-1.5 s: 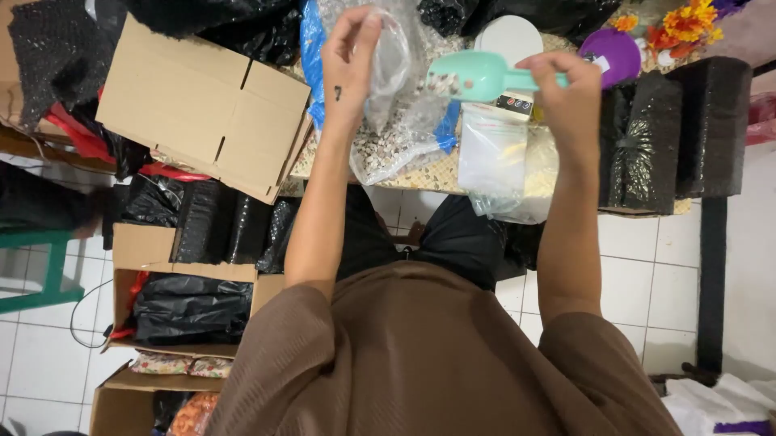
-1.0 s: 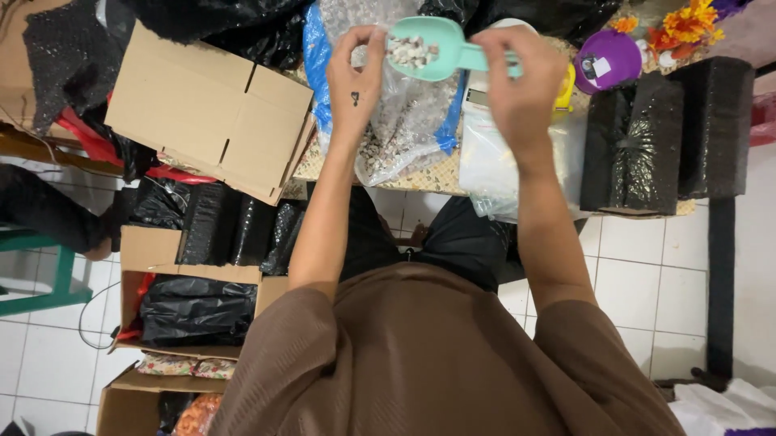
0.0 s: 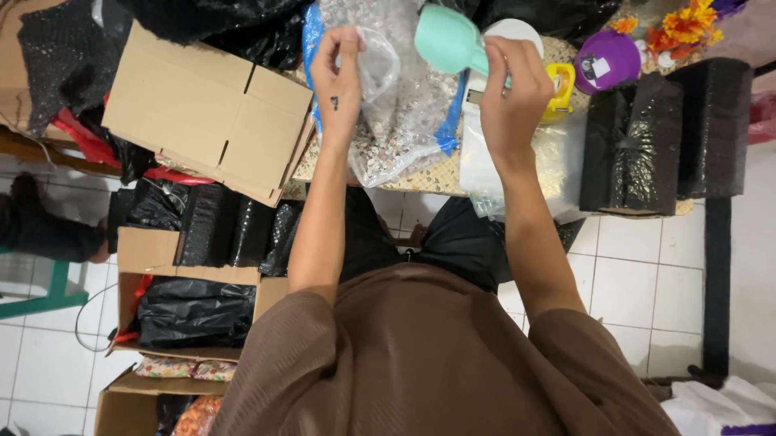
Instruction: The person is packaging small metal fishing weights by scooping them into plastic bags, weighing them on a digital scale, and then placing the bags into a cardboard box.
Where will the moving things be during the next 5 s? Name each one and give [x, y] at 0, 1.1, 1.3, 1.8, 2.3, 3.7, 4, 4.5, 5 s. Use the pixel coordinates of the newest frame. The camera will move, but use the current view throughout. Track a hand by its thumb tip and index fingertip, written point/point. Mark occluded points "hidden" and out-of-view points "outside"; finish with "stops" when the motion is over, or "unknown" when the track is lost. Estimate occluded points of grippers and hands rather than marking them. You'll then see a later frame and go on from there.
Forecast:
mint green plastic scoop: [455, 44] [390, 98] [390, 98] [390, 98] [417, 111] outside outside outside [575, 11]
small clear plastic bag: [377, 73] [583, 53] [552, 32] [537, 29] [537, 29] [545, 23] [540, 33] [542, 36] [535, 39]
left hand: [349, 36]/[363, 47] [466, 70]/[468, 73] [470, 79]/[476, 83] [454, 70]/[459, 75] [425, 64]/[431, 67] outside outside outside outside
right hand: [497, 47]/[487, 42] [593, 39]/[611, 27] [555, 17]/[562, 1] [539, 32]/outside [427, 128]/[426, 108] [775, 40]/outside [681, 14]/[684, 6] outside outside

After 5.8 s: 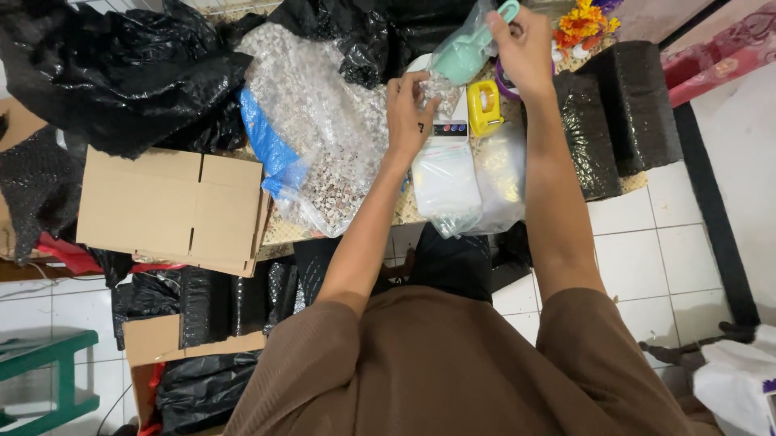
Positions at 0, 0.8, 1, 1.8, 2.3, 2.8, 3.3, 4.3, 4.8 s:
mint green plastic scoop: [469, 51] [479, 55] [480, 55] [510, 37] [532, 20] [540, 8] [443, 73] [412, 104] [555, 42]
small clear plastic bag: [451, 70] [458, 70] [456, 69] [458, 60] [459, 59] [451, 50] [440, 56] stops
left hand: [437, 97]/[428, 77] [453, 103]/[427, 67] [447, 99]/[423, 66] [442, 81]/[430, 66] [448, 68]/[444, 62] [439, 65]/[442, 62] [345, 73]/[351, 60] [294, 105]/[299, 94] [415, 96]/[425, 82]
right hand: [491, 11]/[494, 34] [511, 19]/[512, 34] [514, 16]/[510, 34] [558, 12]/[551, 35] outside/[576, 15] outside/[594, 6] [501, 46]/[489, 75] [479, 114]/[471, 100] [617, 57]/[609, 39]

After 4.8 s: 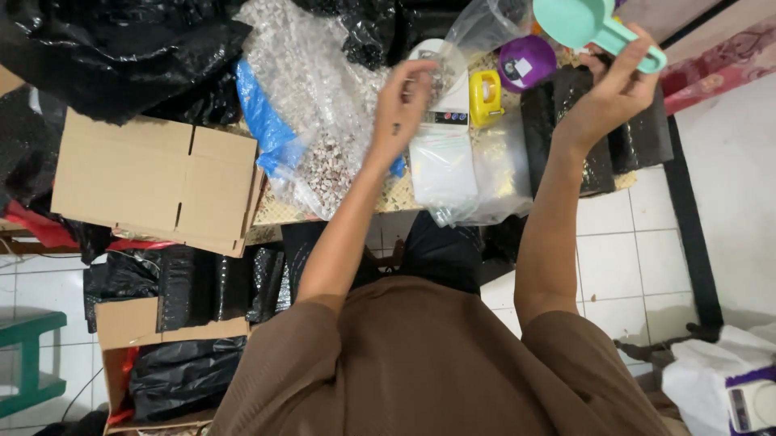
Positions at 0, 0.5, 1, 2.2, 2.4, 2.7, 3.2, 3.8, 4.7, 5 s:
mint green plastic scoop: [588, 24] [515, 50] [492, 52] [484, 67] [483, 71] [485, 71] [487, 73] [517, 64] [478, 83] [370, 138]
small clear plastic bag: [463, 48] [480, 46] [484, 55] [460, 67] [462, 68] [464, 67] [463, 72] [465, 63] [474, 65] [474, 65]
left hand: [427, 79]/[438, 65] [476, 38]/[472, 21] [469, 55]/[472, 40] [435, 89]/[435, 63] [436, 87]/[436, 62] [441, 85]/[445, 61] [437, 82]/[438, 65] [439, 69]/[444, 68] [318, 71]/[315, 56] [256, 90]/[261, 75]
right hand: [638, 50]/[629, 32] [551, 51]/[542, 45] [499, 43]/[497, 45] [516, 75]/[507, 77] [515, 77]/[506, 76] [531, 69]/[519, 100] [533, 69]/[526, 109] [576, 65]/[559, 82] [536, 72]/[513, 87] [416, 120]/[409, 127]

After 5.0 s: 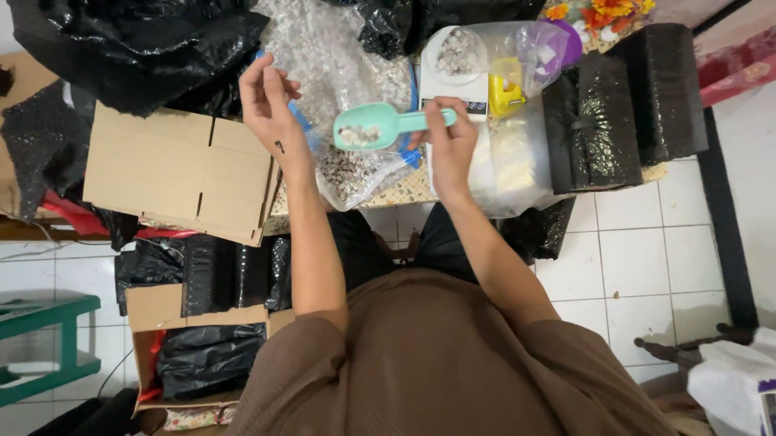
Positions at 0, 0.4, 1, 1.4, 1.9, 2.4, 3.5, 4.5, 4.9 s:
mint green plastic scoop: [382, 125] [383, 133] [593, 87] [584, 63] [575, 54] [589, 66] [563, 50] [593, 69] [597, 75]
left hand: [268, 76]/[273, 61] [276, 85]/[281, 71] [397, 81]/[405, 72] [434, 93]/[442, 88] [393, 87]/[401, 79] [385, 84]/[394, 76] stops
right hand: [430, 107]/[422, 113] [415, 123]/[410, 123] [666, 96]/[646, 105] [648, 68]/[637, 72] [633, 71]/[613, 75] [654, 80]/[630, 90] [621, 65]/[616, 68] [658, 91]/[642, 93] [666, 96]/[650, 98]

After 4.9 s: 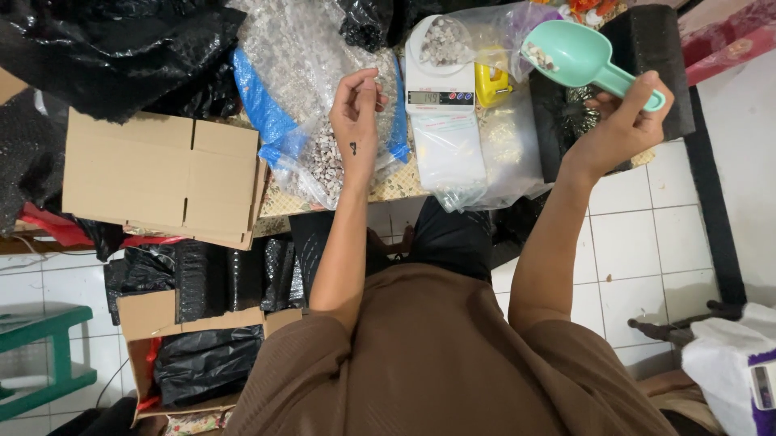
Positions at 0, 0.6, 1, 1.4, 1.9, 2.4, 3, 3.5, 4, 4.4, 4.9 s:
mint green plastic scoop: [582, 61] [596, 53] [563, 64] [516, 73] [354, 132] [332, 102] [249, 30] outside outside outside outside
left hand: [369, 82]/[378, 73] [357, 82]/[366, 72] [346, 82]/[354, 71] [337, 82]/[344, 71] [263, 103]/[274, 88] [342, 116]/[326, 84] [218, 21]/outside outside outside outside outside
right hand: [651, 79]/[635, 82] [672, 72]/[650, 78] [645, 70]/[618, 82] [583, 68]/[565, 76] [369, 129]/[366, 126] [313, 82]/[320, 85] [259, 42]/[249, 8] [243, 33]/outside outside outside outside

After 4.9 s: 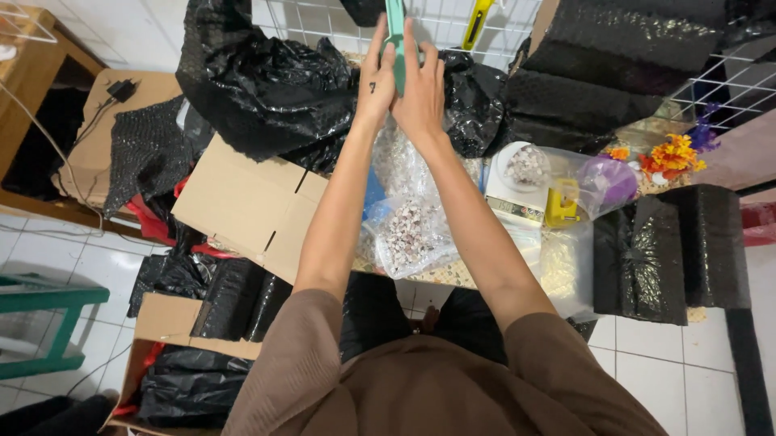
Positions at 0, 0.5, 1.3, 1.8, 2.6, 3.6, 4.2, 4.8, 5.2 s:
mint green plastic scoop: [396, 44] [394, 63] [394, 63] [394, 63] [394, 63] hidden hidden hidden hidden
small clear plastic bag: [558, 172] [558, 172] [524, 179] [456, 143] [440, 137] [478, 157] [487, 177] [481, 181] [474, 170]
left hand: [390, 46]/[382, 17] [431, 145]/[441, 141] [536, 213]/[524, 166] [456, 156]/[459, 141] [472, 171]/[438, 123] [510, 165]/[497, 175] [511, 163]/[518, 160] [472, 161]/[483, 153] [438, 176]/[435, 143]
right hand: [391, 83]/[408, 25] [476, 173]/[477, 155] [556, 169]/[551, 174] [456, 186]/[481, 148] [462, 170]/[458, 167] [483, 166]/[480, 155] [509, 173]/[516, 156] [527, 161]/[523, 152] [493, 199]/[510, 156]

